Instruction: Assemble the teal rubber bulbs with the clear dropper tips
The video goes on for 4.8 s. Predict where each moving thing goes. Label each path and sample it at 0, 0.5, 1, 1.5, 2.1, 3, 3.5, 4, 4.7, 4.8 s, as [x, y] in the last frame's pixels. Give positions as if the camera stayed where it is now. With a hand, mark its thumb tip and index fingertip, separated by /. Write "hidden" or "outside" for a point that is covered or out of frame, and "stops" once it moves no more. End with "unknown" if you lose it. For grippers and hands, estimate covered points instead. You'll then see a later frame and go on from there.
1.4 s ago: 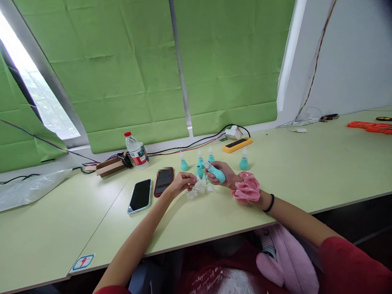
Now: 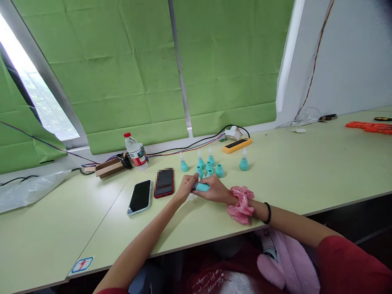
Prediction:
teal rubber bulb: [203, 187] [207, 182] [223, 156] [222, 159] [222, 163] stops
clear dropper tip: [194, 186] [188, 173] hidden hidden hidden hidden hidden hidden hidden hidden
pile of clear dropper tips and caps: [197, 191] [197, 191] [204, 186] [202, 188] [200, 188] [196, 187] hidden hidden hidden hidden
left hand: [199, 174]/[193, 186] [190, 169]/[188, 181] [205, 184]/[203, 178] [199, 180]/[195, 175] [200, 190]/[201, 181] [190, 181]/[195, 177] [192, 177]/[195, 174] [195, 179]/[196, 171] [185, 168]/[184, 159] [183, 162]/[180, 153]
right hand: [194, 192]/[203, 194] [198, 187]/[199, 182] [217, 154]/[218, 153] [210, 166]/[208, 156] [196, 189]/[191, 179] [196, 191]/[189, 179] [192, 187]/[189, 185] [193, 189]/[189, 188] [190, 199]/[185, 191] [190, 197]/[186, 192]

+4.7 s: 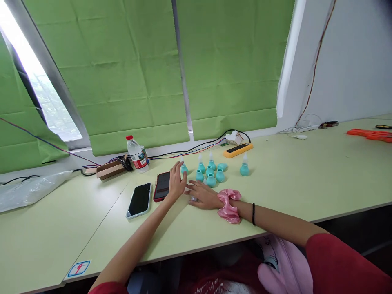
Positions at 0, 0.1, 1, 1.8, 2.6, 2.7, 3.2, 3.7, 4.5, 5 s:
teal rubber bulb: [184, 170] [185, 170] [202, 182] [206, 177] [205, 187] stops
clear dropper tip: [182, 161] [183, 162] [194, 175] [197, 175] stops
pile of clear dropper tips and caps: hidden hidden [193, 193] [204, 193] [199, 195] stops
left hand: [186, 171]/[185, 163] [184, 166]/[182, 156] [192, 171]/[195, 171] [200, 191]/[203, 179] [194, 179]/[196, 183] [195, 180]/[196, 182] [195, 179]/[197, 181] [194, 179]/[197, 180] [195, 181]/[197, 183] [195, 179]/[196, 179]
right hand: [190, 203]/[186, 194] [190, 201]/[187, 195] [198, 183]/[195, 173] [201, 179]/[199, 175] [200, 179]/[200, 180] [199, 179]/[199, 180] stops

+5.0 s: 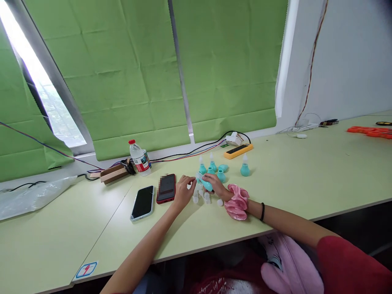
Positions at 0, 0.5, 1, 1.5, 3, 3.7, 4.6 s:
teal rubber bulb: [207, 185] [206, 187] [209, 182] [209, 184] [212, 172] [213, 170] [218, 163]
left hand: [196, 180]/[198, 180] [196, 182]/[198, 182] [193, 179]/[193, 181] [193, 190]/[195, 191] [200, 185]/[197, 184] [208, 196]/[201, 181] [215, 203]/[201, 181]
right hand: [202, 177]/[204, 181] [200, 180]/[203, 183] [202, 176]/[203, 180] [201, 179]/[203, 184] [205, 172]/[209, 176] [207, 168]/[211, 174] [213, 164]/[215, 164]

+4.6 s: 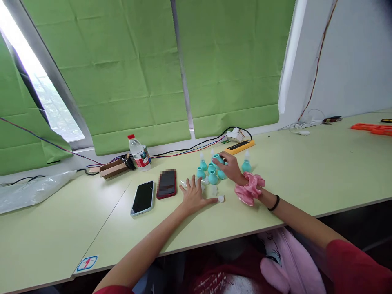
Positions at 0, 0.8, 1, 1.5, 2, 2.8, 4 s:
teal rubber bulb: [219, 159] [233, 169] stops
teal rubber bulb: [246, 166] hidden hidden hidden [245, 167] [209, 191] [214, 183]
clear dropper tip: [247, 155] [247, 155] [247, 155] [248, 155] [248, 156] [202, 188] [208, 180]
pile of clear dropper tips and caps: [208, 189] [196, 183] [206, 187] [205, 187] [204, 185] hidden [203, 192]
left hand: [215, 199]/[201, 178] [216, 196]/[219, 194] [209, 191]/[211, 189] [211, 194]/[213, 190] [207, 192]/[208, 190] [200, 177]/[194, 189] [201, 182]/[200, 180]
right hand: [214, 160]/[216, 161] [230, 167]/[231, 164] [229, 166]/[230, 162] [239, 156]/[248, 143] [243, 156]/[245, 156] [203, 191]/[199, 183] [207, 184]/[207, 176]

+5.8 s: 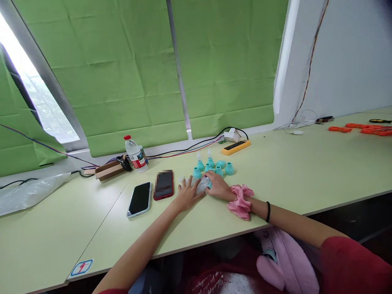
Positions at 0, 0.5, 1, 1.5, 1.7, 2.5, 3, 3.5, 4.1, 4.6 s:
left hand: [204, 193]/[201, 180] [199, 185]/[193, 174] [196, 180]/[191, 172] [194, 181]/[196, 179] [193, 181]/[196, 178] [201, 188]/[202, 177] [206, 193]/[201, 173] [202, 184]/[206, 177] [199, 185]/[204, 182] [200, 183]/[202, 180]

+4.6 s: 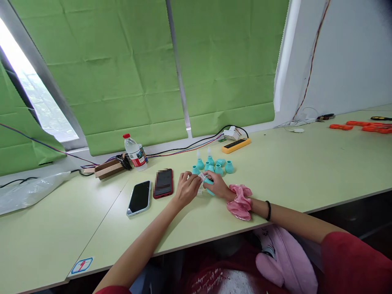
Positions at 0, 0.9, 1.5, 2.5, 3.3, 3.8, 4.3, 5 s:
teal rubber bulb: [209, 187] [212, 177] [207, 181] [205, 190] [227, 152] [231, 157] [234, 162] [234, 162]
clear dropper tip: [202, 176] [210, 167] [199, 177] [196, 190] hidden hidden hidden hidden
pile of clear dropper tips and caps: hidden [198, 188] [198, 188] hidden [204, 181] [202, 181] [194, 185] [201, 182]
left hand: [200, 182]/[201, 179] [193, 176]/[194, 178] [195, 181]/[198, 181] [200, 178]/[193, 190] [205, 188]/[202, 176] [202, 185]/[193, 171] [194, 181]/[193, 173] [202, 186]/[198, 173]
right hand: [204, 184]/[201, 178] [210, 174]/[208, 169] [202, 183]/[197, 172] [197, 197]/[199, 193] [226, 149]/[224, 147] [231, 154]/[234, 153] [194, 194]/[191, 185] [203, 186]/[195, 174]

